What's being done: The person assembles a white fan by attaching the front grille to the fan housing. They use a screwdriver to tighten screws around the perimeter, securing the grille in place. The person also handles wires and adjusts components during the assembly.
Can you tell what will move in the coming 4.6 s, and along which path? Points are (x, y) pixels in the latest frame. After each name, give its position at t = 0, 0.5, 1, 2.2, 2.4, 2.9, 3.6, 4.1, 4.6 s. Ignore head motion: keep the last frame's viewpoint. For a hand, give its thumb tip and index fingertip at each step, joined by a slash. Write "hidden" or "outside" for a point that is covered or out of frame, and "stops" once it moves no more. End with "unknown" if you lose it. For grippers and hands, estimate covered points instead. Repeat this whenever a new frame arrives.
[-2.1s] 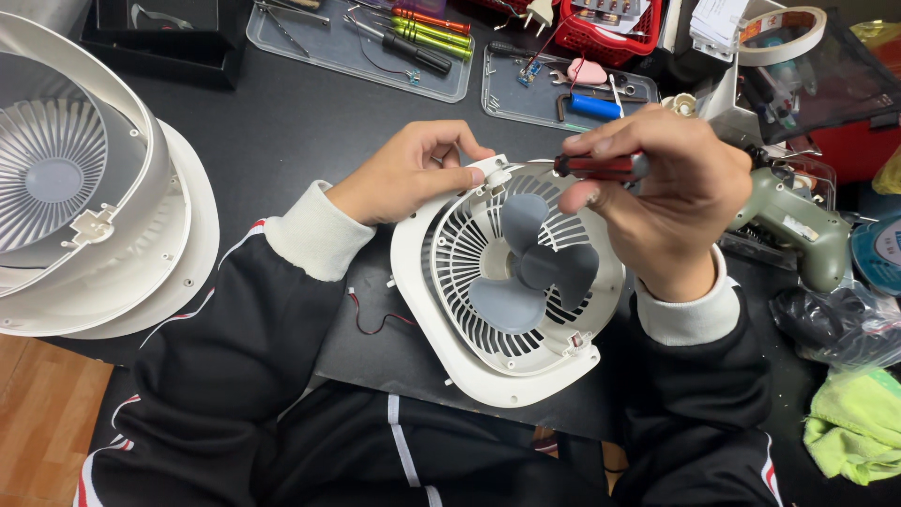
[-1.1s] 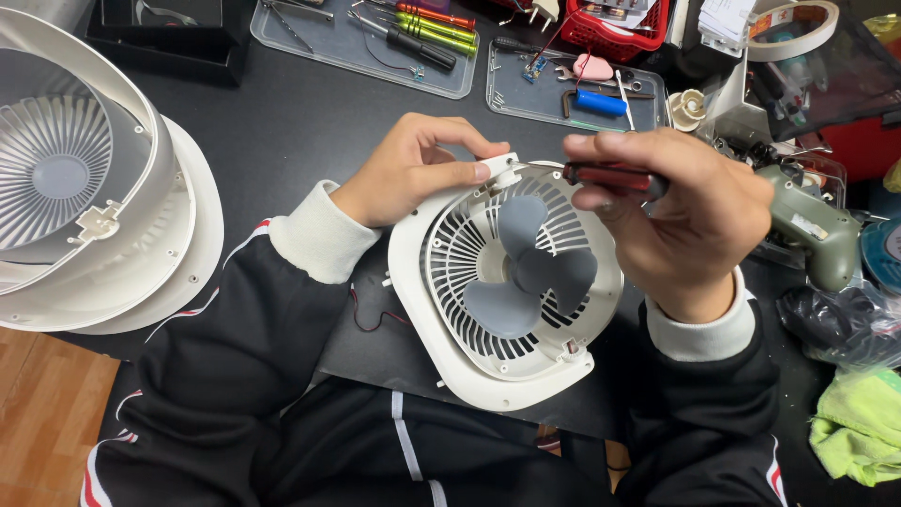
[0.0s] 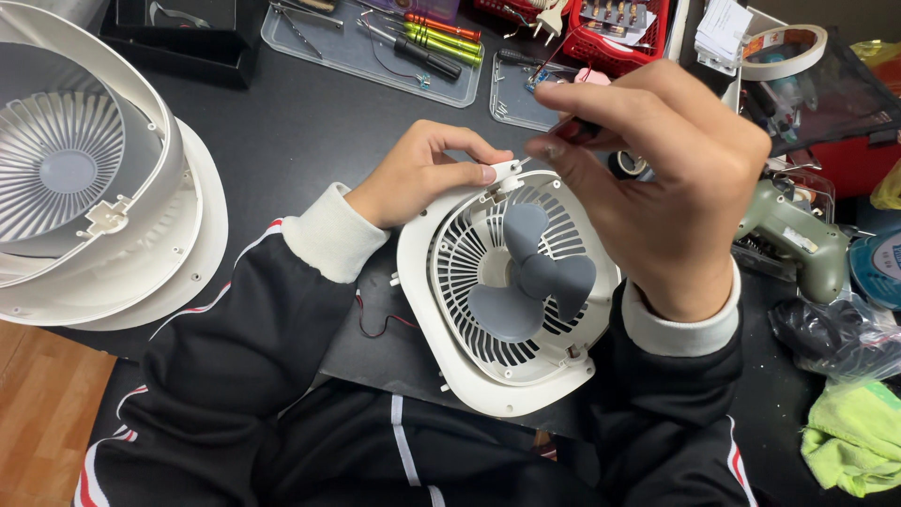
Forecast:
right hand: (525, 122)/(551, 92) (564, 130)/(546, 120) (541, 139)/(557, 102) (569, 130)/(558, 90) (569, 138)/(591, 53) (550, 145)/(540, 130) (590, 149)/(553, 87) (539, 131)/(555, 97) (585, 153)/(548, 120)

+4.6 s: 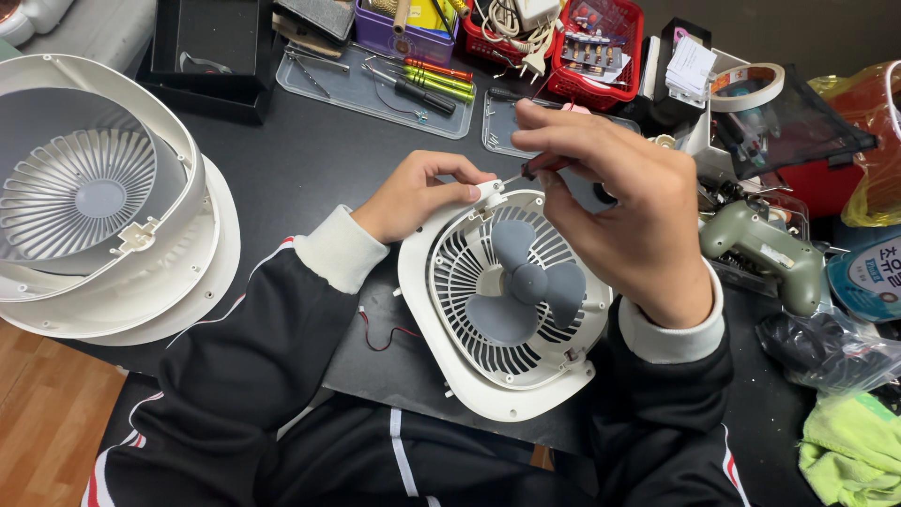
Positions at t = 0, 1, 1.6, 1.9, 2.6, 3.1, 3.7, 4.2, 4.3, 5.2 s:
right hand: (558, 173)/(523, 146) (559, 156)/(523, 121) (517, 167)/(522, 156) (532, 147)/(528, 144) (531, 148)/(528, 139) (528, 147)/(518, 131) (517, 151)/(517, 127) (554, 147)/(524, 130) (533, 152)/(523, 131) (521, 145)/(526, 139)

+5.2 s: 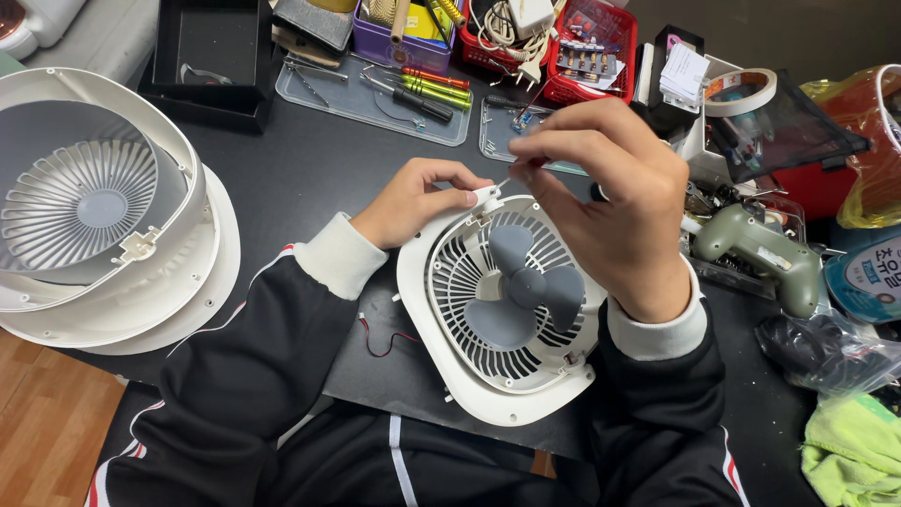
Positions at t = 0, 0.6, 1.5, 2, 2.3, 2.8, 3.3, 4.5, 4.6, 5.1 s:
red-handled screwdriver: (525, 166) (519, 172) (521, 170) (517, 181) (667, 216) (657, 212) (639, 223) (641, 232) (641, 232) (614, 211)
right hand: (515, 151)/(518, 145) (508, 164)/(516, 155) (545, 153)/(510, 147) (519, 169)/(506, 160) (505, 197)/(504, 186) (508, 192)/(509, 190) (503, 191)/(512, 192) (503, 185)/(517, 190) (505, 188)/(516, 190) (516, 197)/(494, 180)

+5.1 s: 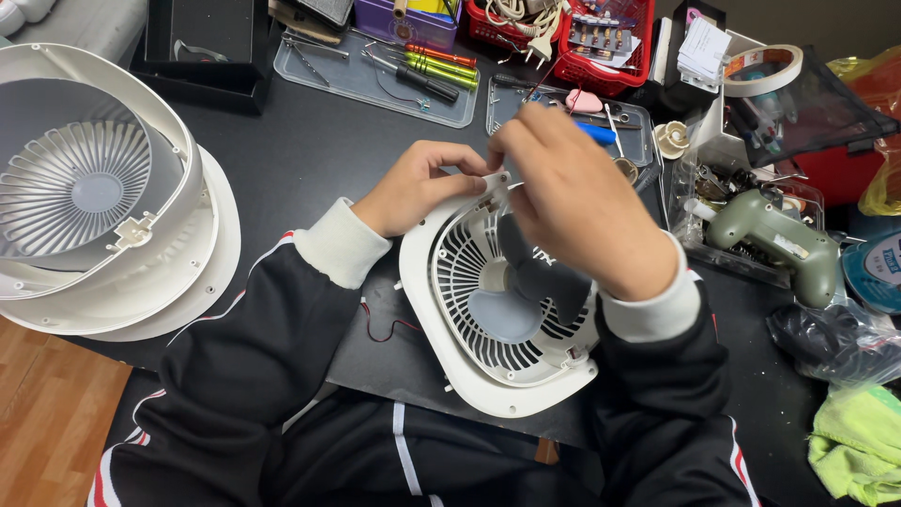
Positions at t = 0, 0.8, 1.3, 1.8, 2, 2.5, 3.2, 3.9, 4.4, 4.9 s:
red-handled screwdriver: (630, 197) (565, 143) (562, 135) (568, 134) (565, 139) (545, 158) (535, 154) (539, 152) (563, 116) (573, 97)
right hand: (526, 182)/(504, 163) (536, 138)/(576, 126) (521, 136)/(569, 115) (525, 128)/(573, 116) (519, 131)/(566, 122) (495, 171)/(527, 127) (516, 133)/(514, 113) (508, 144)/(516, 124) (597, 112)/(565, 64) (566, 76)/(586, 35)

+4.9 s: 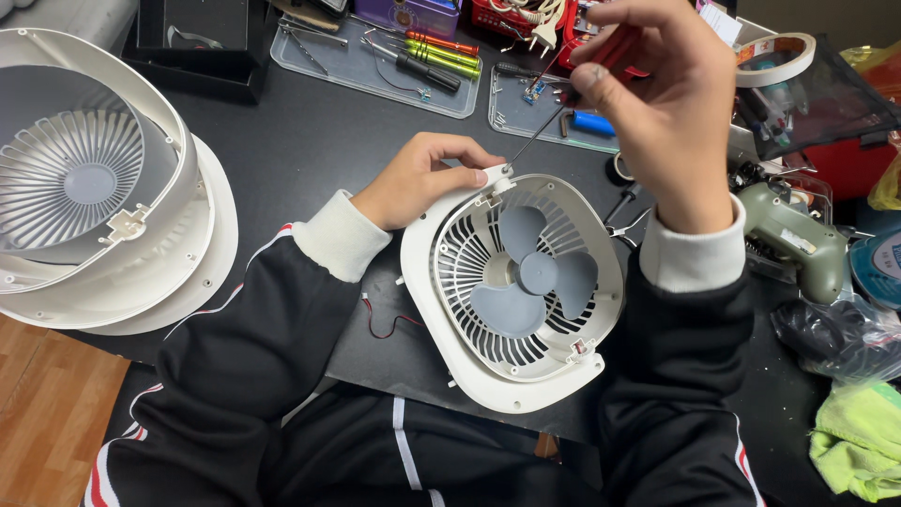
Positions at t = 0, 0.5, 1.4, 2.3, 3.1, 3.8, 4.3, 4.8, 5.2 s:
red-handled screwdriver: (580, 85) (602, 67) (566, 79) (547, 84) (549, 82) (609, 58) (571, 70) (561, 72) (564, 73)
left hand: (486, 177)/(501, 174) (485, 179)/(500, 178) (485, 176)/(499, 170) (480, 171)/(487, 175) (488, 166)/(482, 174) (458, 154)/(469, 177) (463, 149)/(465, 173) (485, 158)/(461, 171) (482, 152)/(461, 175)
right hand: (573, 62)/(595, 18) (604, 35)/(621, 8) (565, 54)/(579, 29) (546, 61)/(557, 36) (547, 57)/(559, 30) (621, 24)/(636, 5) (578, 41)/(594, 18) (568, 41)/(583, 21) (570, 41)/(586, 21)

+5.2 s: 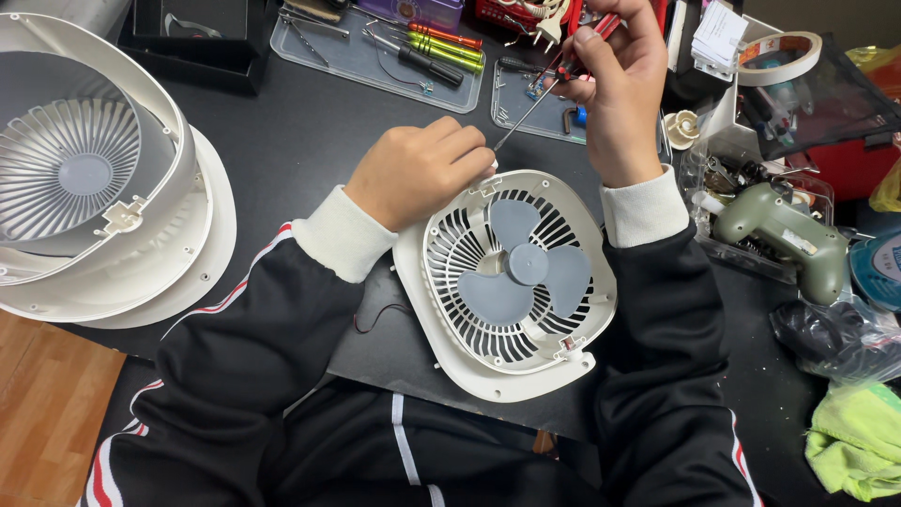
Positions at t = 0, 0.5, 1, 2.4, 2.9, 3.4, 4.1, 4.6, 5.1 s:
red-handled screwdriver: (570, 66) (598, 48) (587, 92) (577, 85) hidden hidden hidden hidden hidden
small silver screw: hidden (473, 125) (475, 120) (546, 75) hidden hidden hidden hidden hidden
left hand: (486, 146)/(465, 169) (468, 119)/(462, 125) (478, 123)/(459, 87) (491, 169)/(486, 158) (499, 183)/(491, 172) stops
right hand: (578, 33)/(594, 13) (630, 4)/outside (612, 62)/(585, 54) (553, 82)/(557, 78) (524, 90)/(523, 91) (531, 95)/(518, 90) (539, 101)/(521, 87) (533, 106)/(515, 89) (530, 99)/(514, 88)

